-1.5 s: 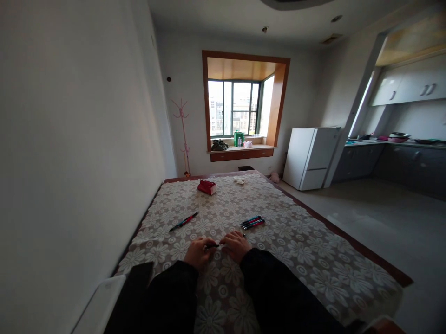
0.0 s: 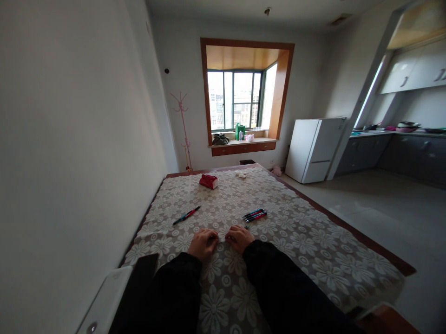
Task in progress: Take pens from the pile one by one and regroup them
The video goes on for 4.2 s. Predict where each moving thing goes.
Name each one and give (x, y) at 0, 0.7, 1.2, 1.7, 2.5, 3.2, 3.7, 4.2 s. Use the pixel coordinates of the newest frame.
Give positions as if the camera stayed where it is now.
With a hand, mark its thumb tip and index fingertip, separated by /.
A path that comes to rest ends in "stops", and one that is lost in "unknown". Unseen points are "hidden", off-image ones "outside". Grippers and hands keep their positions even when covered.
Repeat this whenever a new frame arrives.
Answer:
left hand: (217, 242)/(219, 241) (212, 239)/(214, 239) (211, 238)/(212, 238) (206, 241)/(212, 235) (205, 238)/(209, 235) stops
right hand: (228, 241)/(226, 241) (238, 230)/(232, 228) (232, 235)/(228, 236) (239, 229)/(235, 228) (239, 233)/(233, 229) (234, 240)/(227, 238) (234, 235)/(231, 235) (232, 236)/(230, 236)

